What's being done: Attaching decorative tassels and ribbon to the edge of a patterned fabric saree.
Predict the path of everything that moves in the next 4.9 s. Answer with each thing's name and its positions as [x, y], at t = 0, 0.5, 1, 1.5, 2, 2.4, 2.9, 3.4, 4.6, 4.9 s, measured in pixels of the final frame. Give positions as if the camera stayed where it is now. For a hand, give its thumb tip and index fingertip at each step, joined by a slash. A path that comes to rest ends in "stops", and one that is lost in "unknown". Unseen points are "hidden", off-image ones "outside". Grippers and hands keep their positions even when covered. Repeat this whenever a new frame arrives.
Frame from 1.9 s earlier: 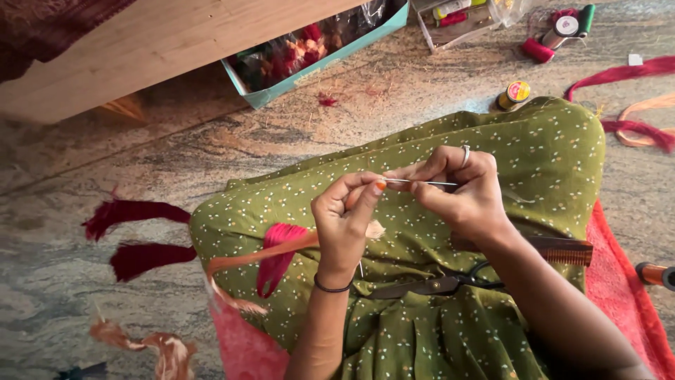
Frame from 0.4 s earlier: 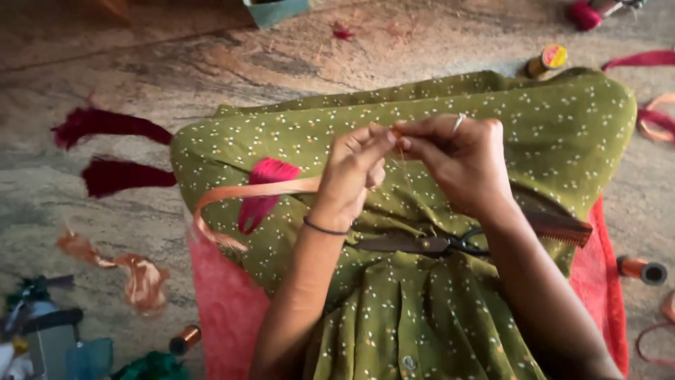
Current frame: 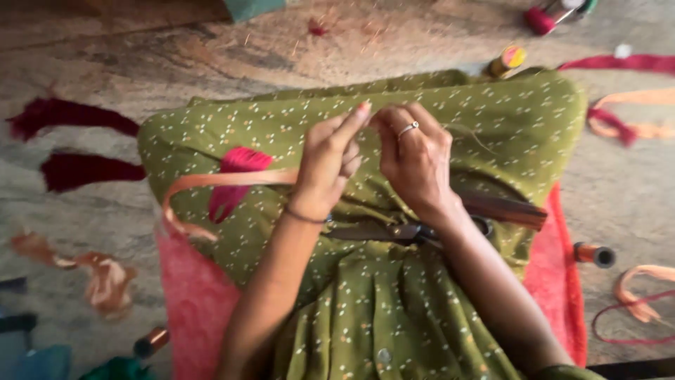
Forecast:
long peach silk thread bundle: [248, 178] [265, 183] [270, 189] [274, 198] [273, 208] [280, 217] [274, 213] [276, 215] [276, 210] [284, 208]
metal sewing needle: [384, 144] [392, 165] [395, 152] [398, 160] [401, 168] [413, 164] [406, 154] [406, 162] [398, 171] [403, 158]
left hand: [362, 110]/[368, 123] [394, 178]/[387, 158] [389, 149]/[391, 149] [399, 149]/[392, 143] [410, 181]/[388, 169] [391, 146]/[390, 156] [358, 135]/[353, 121] [395, 158]/[387, 151] [382, 156]/[390, 174] [385, 175]/[385, 182]
right hand: [382, 123]/[378, 118] [397, 160]/[391, 162] [409, 152]/[400, 145] [406, 148]/[399, 149] [410, 159]/[406, 166] [466, 140]/[476, 127] [419, 163]/[420, 156] [414, 168]/[419, 162] [402, 178]/[404, 173] [407, 167]/[412, 175]

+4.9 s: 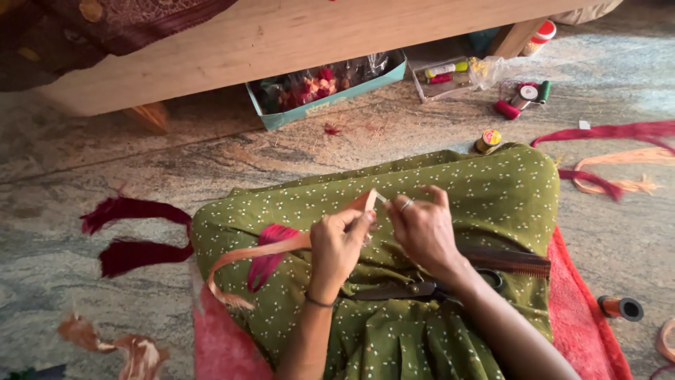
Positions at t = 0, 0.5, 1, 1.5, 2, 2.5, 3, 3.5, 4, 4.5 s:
long peach silk thread bundle: [287, 245] [398, 210] [434, 187] [441, 181] [471, 180] [504, 170] [600, 152] [501, 198] [496, 196] [493, 194]
metal sewing needle: [384, 199] [454, 173] [494, 156] [504, 151] [530, 130] [572, 97] hidden hidden hidden hidden
dark brown comb: [504, 261] [504, 261] [504, 261] [504, 261] [504, 261] [462, 249] [500, 228] [571, 177] [558, 194] [610, 166]
left hand: [369, 213]/[371, 220] [350, 241]/[354, 248] [383, 214]/[382, 225] [383, 222]/[377, 219] [462, 184]/[472, 170] [560, 105]/[567, 104] [569, 141]/[581, 146] [441, 216]/[449, 221] [436, 211]/[446, 210] [420, 212]/[430, 210]
right hand: [387, 206]/[393, 213] [455, 178]/[464, 193] [496, 160]/[500, 171] [507, 157]/[507, 170] [469, 181]/[484, 189] [480, 277]/[475, 253] [504, 257]/[504, 251] [568, 203]/[570, 202] [537, 221]/[555, 202] [588, 188]/[584, 197]

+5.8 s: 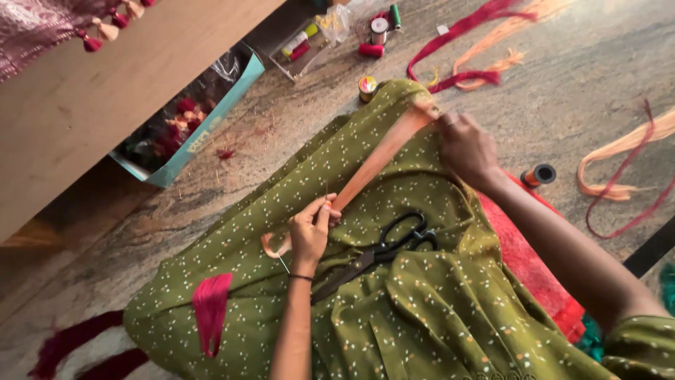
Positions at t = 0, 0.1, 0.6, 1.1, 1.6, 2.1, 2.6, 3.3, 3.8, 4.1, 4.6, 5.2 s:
long peach silk thread bundle: [382, 156] [381, 161] [380, 158] [388, 162] [457, 69] [465, 79] [399, 134] [386, 143] [375, 159] [316, 158] [216, 151] [120, 121]
metal sewing needle: hidden hidden hidden hidden outside [422, 58] hidden hidden hidden hidden hidden [62, 79]
dark brown comb: [435, 112] [456, 84] [467, 88] [477, 92] [500, 116] [561, 106] [430, 143] [463, 91] [440, 123] [346, 236] stops
left hand: [326, 207]/[332, 198] [326, 206]/[331, 198] [326, 205]/[333, 198] [335, 204]/[343, 197] outside [424, 72]/[429, 70] [352, 169]/[359, 167] [330, 188]/[337, 183] [318, 191]/[323, 186] [279, 157]/[284, 155] [107, 112]/[127, 117] [16, 76]/[40, 82]
right hand: [438, 131]/[444, 127] [460, 111]/[461, 112] [412, 178]/[410, 170] [487, 114]/[491, 111] [507, 130]/[503, 133] [552, 117]/[548, 120] [450, 156]/[445, 135] [480, 115]/[479, 108] [449, 138]/[445, 138] [332, 159]/[330, 150] [162, 99]/[158, 98] [84, 92]/[79, 89]

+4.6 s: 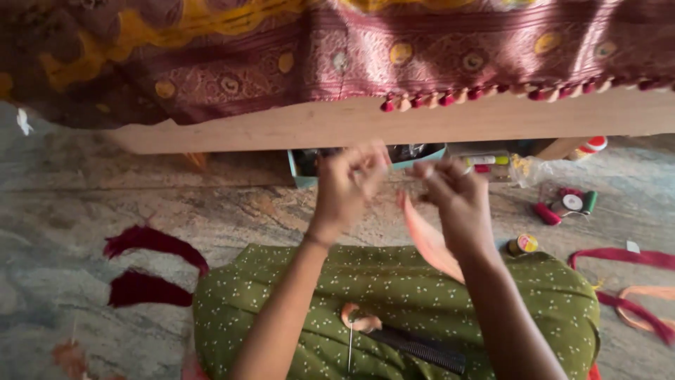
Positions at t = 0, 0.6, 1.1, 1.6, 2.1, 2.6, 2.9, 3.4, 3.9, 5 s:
long peach silk thread bundle: [427, 237] [374, 156] [376, 165] [371, 161] [362, 170] [353, 161] [359, 146] [349, 148] [368, 127] [362, 108]
metal sewing needle: hidden [367, 105] [371, 106] [368, 105] [369, 102] [366, 99] [362, 87] hidden hidden hidden
left hand: [384, 156]/[388, 164] [356, 96]/[362, 106] [358, 95]/[365, 110] [357, 95]/[364, 109] [354, 95]/[364, 107] [359, 97]/[366, 104] [362, 99]/[363, 106] [362, 87]/[382, 79] [365, 81]/[377, 87] [363, 85]/[386, 83]
right hand: [425, 172]/[419, 166] [371, 122]/[370, 118] [372, 118]/[371, 112] [372, 117]/[373, 111] [370, 120]/[367, 120] [383, 117]/[394, 105] [368, 82]/[371, 82] [366, 61]/[361, 58] [375, 31]/[371, 32] outside

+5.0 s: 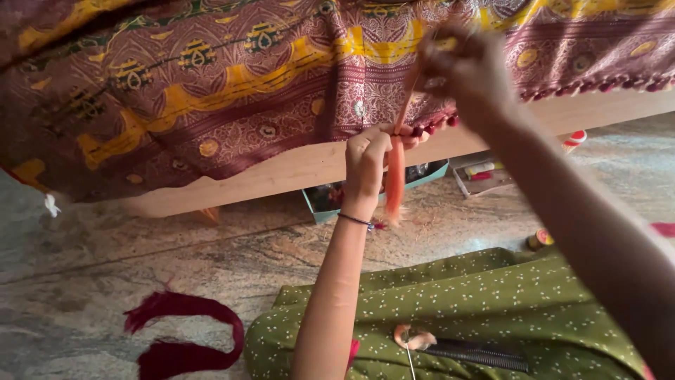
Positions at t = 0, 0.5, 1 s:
left hand: [389, 136]/[409, 131] [387, 144]/[407, 141] [399, 153]/[400, 130]

